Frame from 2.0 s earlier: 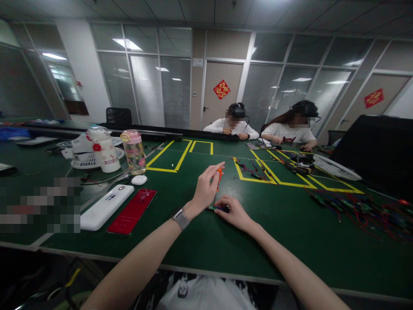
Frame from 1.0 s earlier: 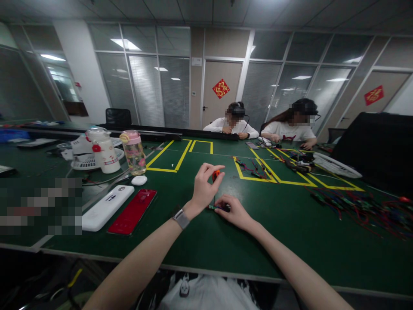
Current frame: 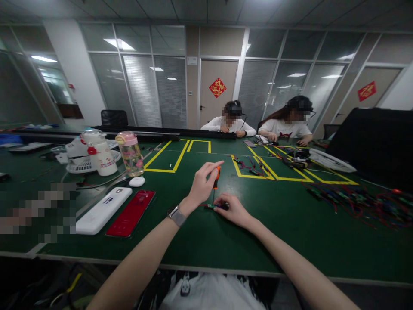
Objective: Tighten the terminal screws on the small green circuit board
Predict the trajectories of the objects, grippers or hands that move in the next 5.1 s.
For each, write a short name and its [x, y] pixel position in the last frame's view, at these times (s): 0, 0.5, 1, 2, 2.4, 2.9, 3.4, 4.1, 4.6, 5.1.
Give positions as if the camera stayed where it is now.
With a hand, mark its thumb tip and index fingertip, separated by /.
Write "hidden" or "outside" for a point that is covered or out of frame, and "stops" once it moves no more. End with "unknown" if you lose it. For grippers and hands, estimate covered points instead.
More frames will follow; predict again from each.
left hand: [218, 169]/[224, 163] [224, 173]/[231, 167] [223, 176]/[231, 172] [217, 172]/[222, 167] [219, 174]/[225, 168] [217, 173]/[224, 164] [220, 175]/[224, 170] [221, 176]/[225, 169] [220, 176]/[225, 168] [219, 174]/[225, 165]

